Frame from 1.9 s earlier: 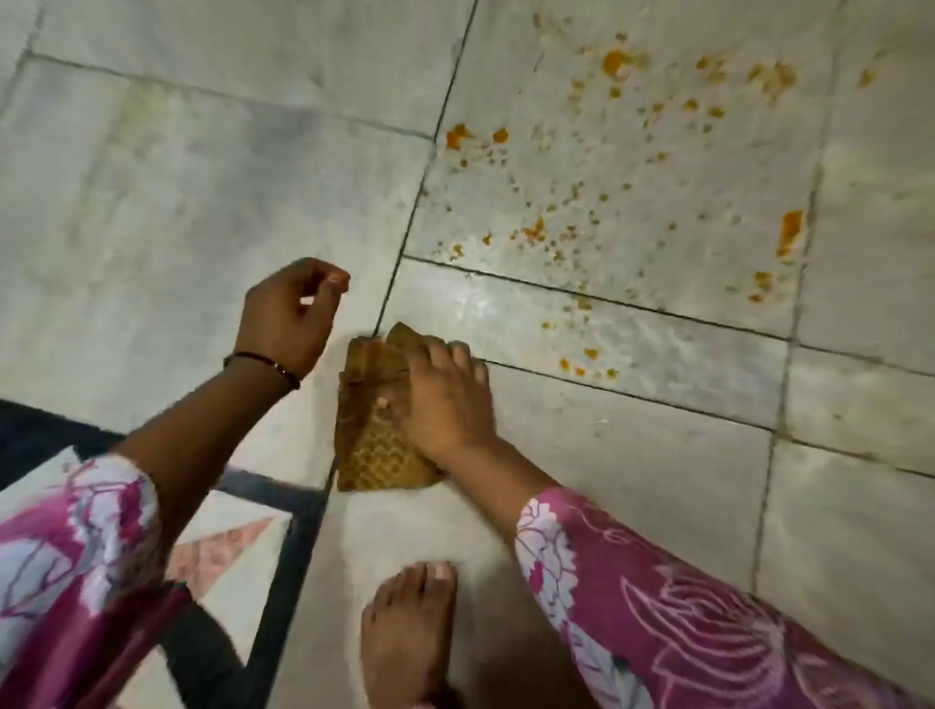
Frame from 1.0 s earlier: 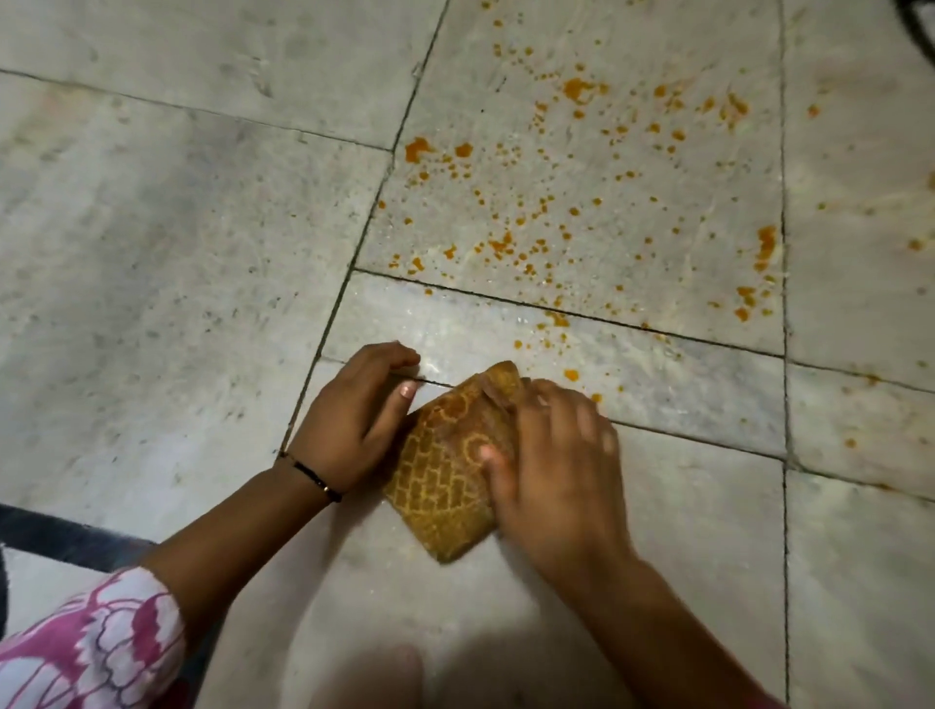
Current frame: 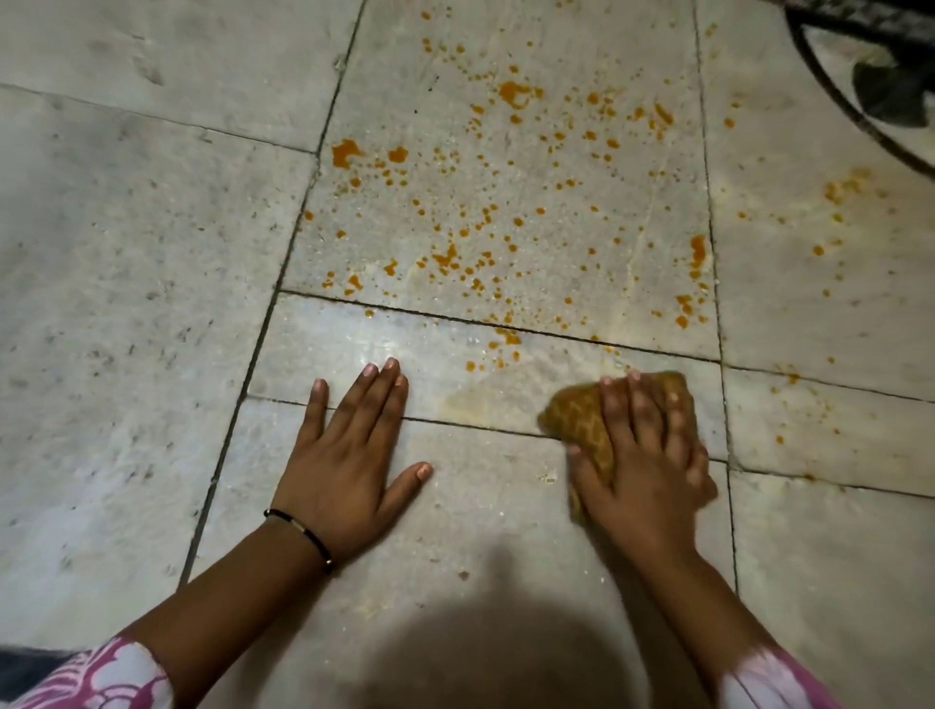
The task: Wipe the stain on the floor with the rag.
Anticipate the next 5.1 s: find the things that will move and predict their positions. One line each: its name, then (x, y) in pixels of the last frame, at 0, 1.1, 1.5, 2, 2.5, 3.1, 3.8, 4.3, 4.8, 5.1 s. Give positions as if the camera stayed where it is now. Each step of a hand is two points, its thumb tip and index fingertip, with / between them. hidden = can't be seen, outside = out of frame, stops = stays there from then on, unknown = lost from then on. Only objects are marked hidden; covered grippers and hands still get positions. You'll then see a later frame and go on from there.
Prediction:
folded mustard-brown rag: (621, 436) (591, 353) (631, 402) (616, 391) (642, 422) (606, 383) (460, 338) (496, 327) (500, 360) (626, 434)
right hand: (575, 443)/(607, 376) (540, 358)/(556, 307) (586, 410)/(603, 353) (574, 408)/(583, 346) (598, 450)/(609, 389) (562, 408)/(582, 351) (454, 371)/(419, 317) (486, 358)/(466, 294) (477, 392)/(472, 320) (610, 495)/(596, 423)

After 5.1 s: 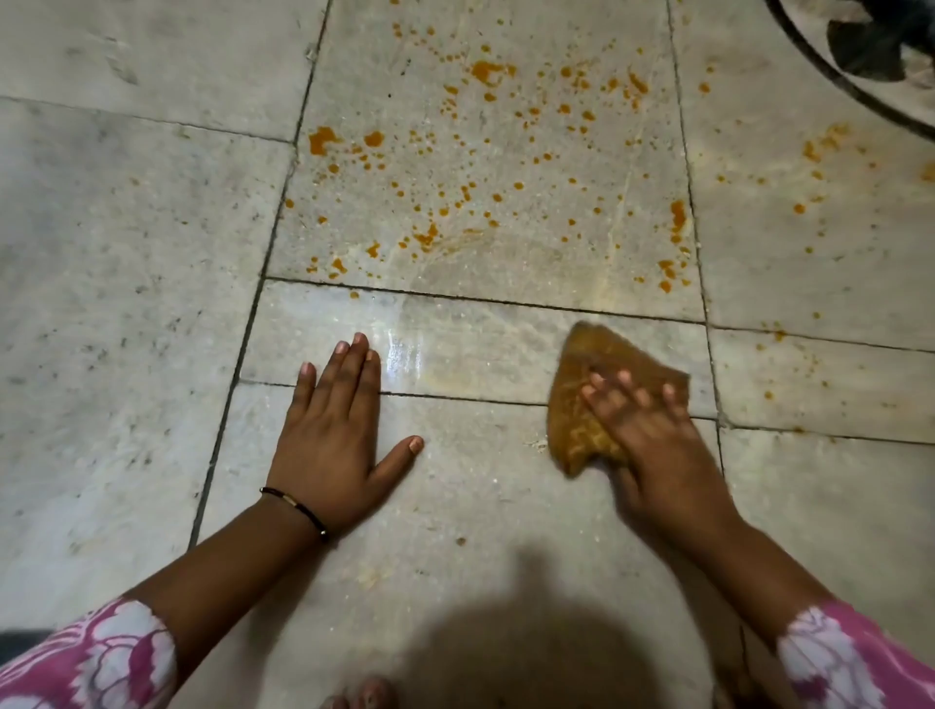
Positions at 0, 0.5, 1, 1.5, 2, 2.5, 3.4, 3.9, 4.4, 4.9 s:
folded mustard-brown rag: (614, 395) (612, 414) (628, 429) (577, 392) (569, 379) (798, 404) (763, 443) (778, 411) (743, 363) (738, 323)
left hand: (415, 432)/(371, 357) (420, 431)/(373, 353) (484, 431)/(454, 347) (485, 430)/(458, 346) (488, 431)/(462, 346) (591, 348)/(617, 267) (667, 412)/(624, 338) stops
right hand: (601, 455)/(584, 386) (590, 467)/(590, 397) (604, 484)/(600, 411) (596, 434)/(542, 394) (594, 414)/(538, 384) (800, 425)/(736, 374) (731, 469)/(725, 391) (731, 421)/(739, 352) (704, 383)/(697, 319) (701, 341)/(700, 277)

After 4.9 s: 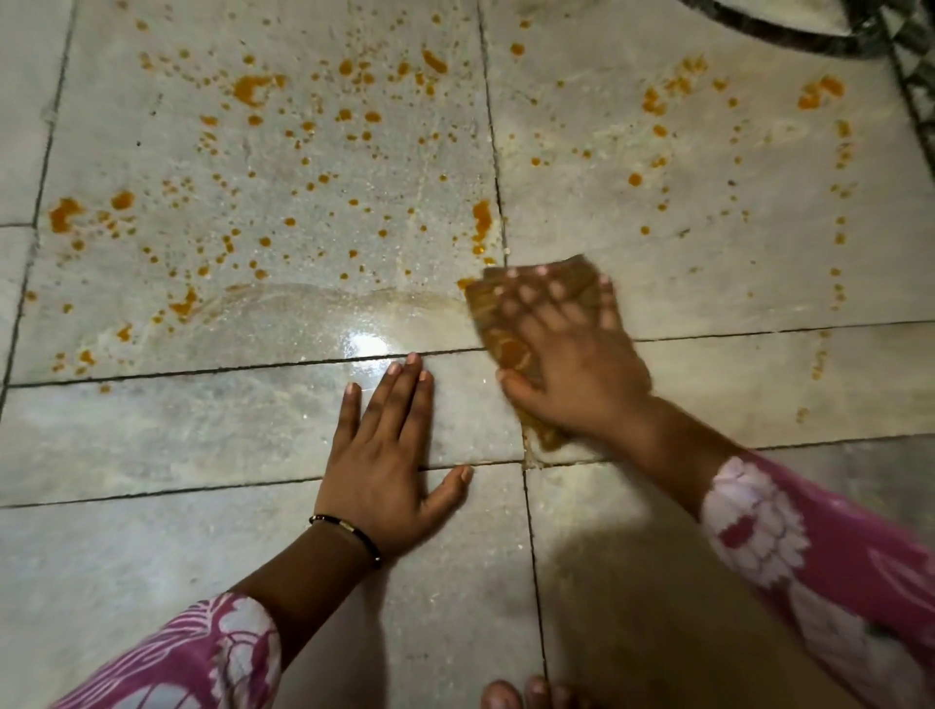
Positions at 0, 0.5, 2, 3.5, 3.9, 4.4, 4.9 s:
folded mustard-brown rag: (546, 342) (542, 327) (713, 374) (844, 441) (785, 377) (730, 352) (692, 323)
left hand: (466, 462)/(424, 376) (465, 461)/(417, 371) (466, 462)/(413, 369) (600, 462)/(565, 368) stops
right hand: (502, 372)/(505, 292) (493, 353)/(488, 277) (661, 388)/(670, 310) (791, 433)/(829, 374) (753, 382)/(756, 320) (683, 359)/(695, 299) (652, 330)/(648, 274)

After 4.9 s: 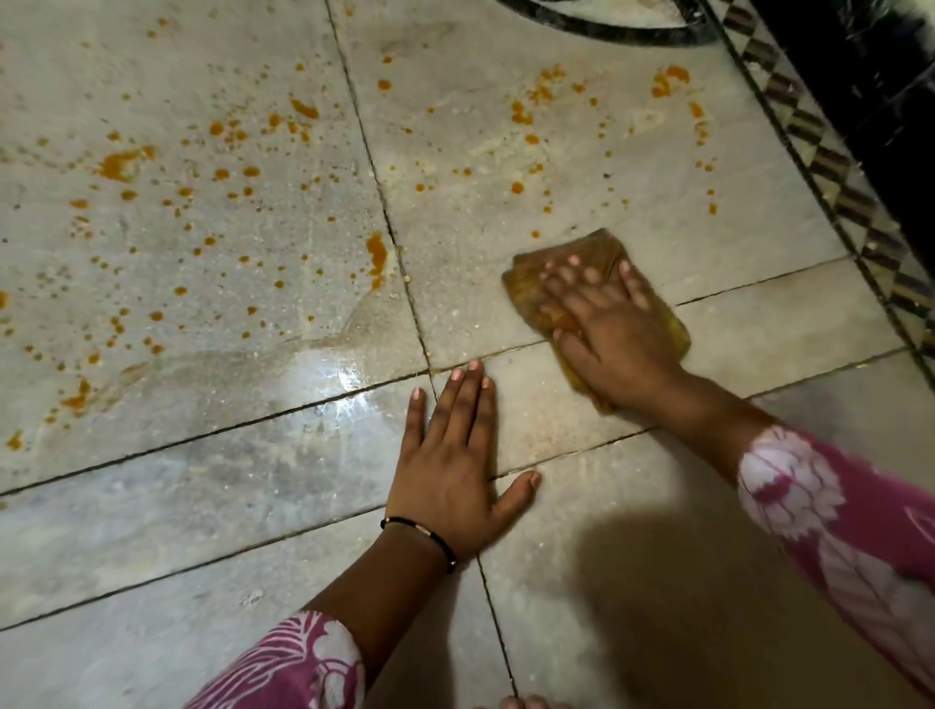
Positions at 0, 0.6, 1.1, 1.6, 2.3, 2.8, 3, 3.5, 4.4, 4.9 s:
folded mustard-brown rag: (595, 313) (588, 292) (458, 354) (343, 461) (142, 469) outside (91, 499) (58, 408) (28, 451) outside
left hand: (534, 465)/(484, 381) (529, 468)/(484, 386) (330, 552)/(357, 453) outside outside outside outside outside outside outside
right hand: (557, 328)/(548, 274) (561, 303)/(536, 267) (437, 405)/(388, 354) (354, 534)/(294, 481) (111, 518)/(102, 448) outside (56, 554)/(55, 480) (10, 443)/(15, 381) outside outside

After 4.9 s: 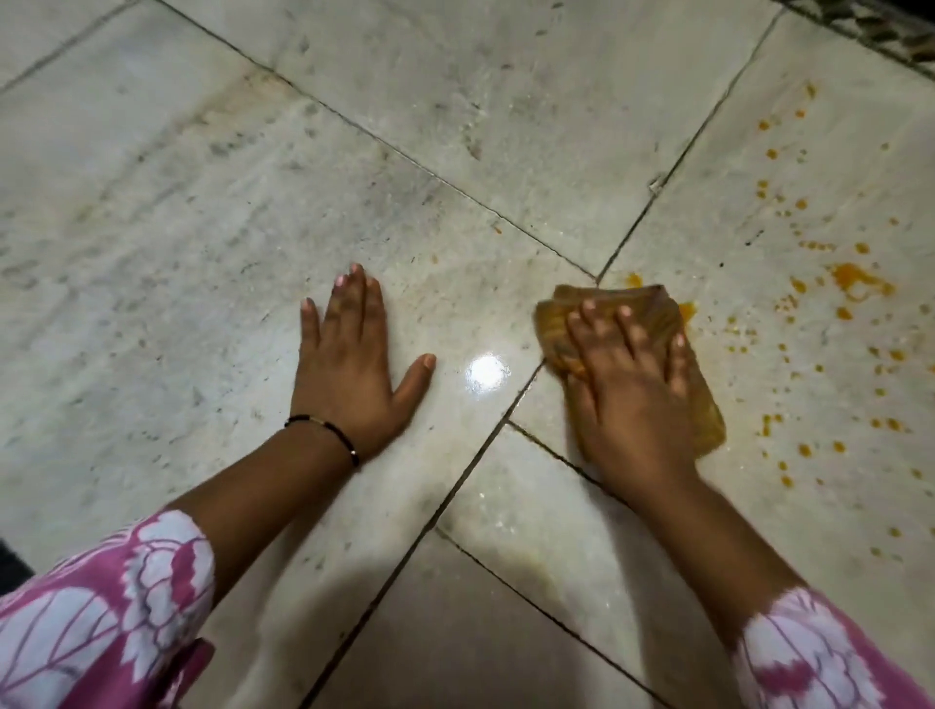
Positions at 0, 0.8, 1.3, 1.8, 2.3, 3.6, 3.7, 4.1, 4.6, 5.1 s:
folded mustard-brown rag: (628, 373) (492, 296) (604, 503) (670, 490) (758, 502) (703, 594) (784, 683) (766, 560) (854, 582) (917, 586)
left hand: (428, 349)/(367, 273) (420, 346)/(370, 280) (422, 350)/(374, 278) (616, 458)/(605, 362) (604, 481)/(602, 379) (588, 464)/(592, 391) (589, 464)/(592, 390) (651, 460)/(677, 381) (706, 554)/(764, 474) (711, 556)/(770, 475)
right hand: (571, 366)/(572, 315) (434, 304)/(424, 250) (549, 530)/(539, 456) (614, 487)/(635, 414) (700, 467)/(737, 402) (644, 575)/(660, 489) (717, 650)/(739, 561) (710, 529)/(738, 457) (807, 535)/(828, 478) (917, 547)/outside

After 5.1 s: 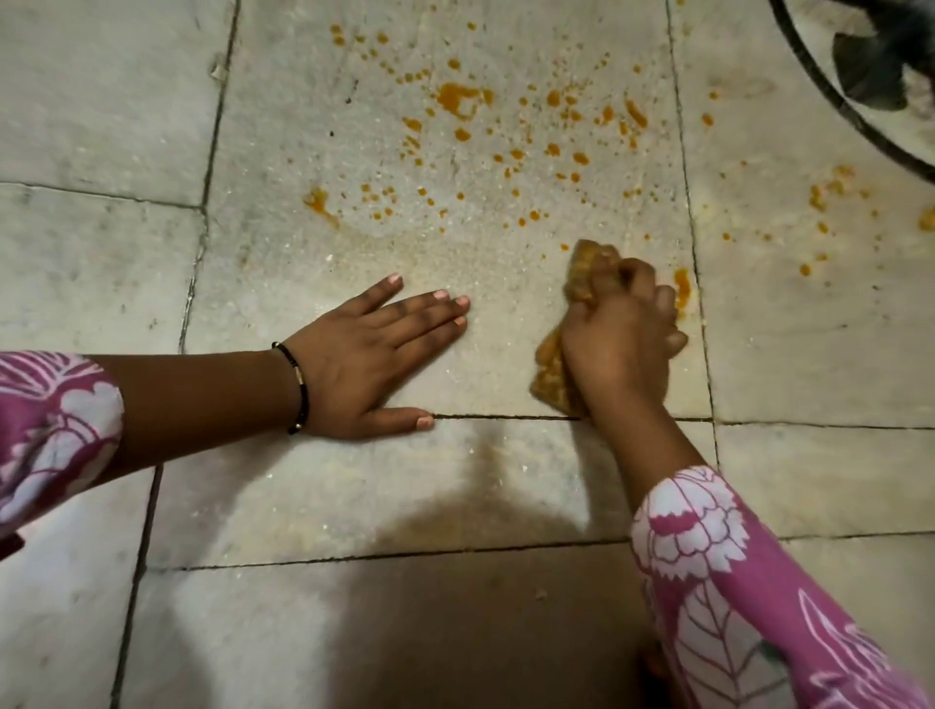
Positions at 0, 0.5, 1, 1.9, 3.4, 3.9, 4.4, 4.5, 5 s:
folded mustard-brown rag: (596, 333) (579, 318) (596, 324) (612, 361) (656, 328) (661, 305) (715, 300) (678, 349) (712, 288)
left hand: (436, 412)/(458, 313) (439, 411)/(459, 312) (439, 411)/(458, 313) (437, 401)/(461, 308) (586, 431)/(551, 341) stops
right hand: (582, 305)/(598, 258) (555, 278)/(561, 235) (581, 282)/(589, 235) (616, 412)/(559, 358) (620, 360)/(588, 297) (623, 328)/(589, 272) (672, 313)/(646, 261) (644, 381)/(607, 320) (665, 298)/(655, 231)

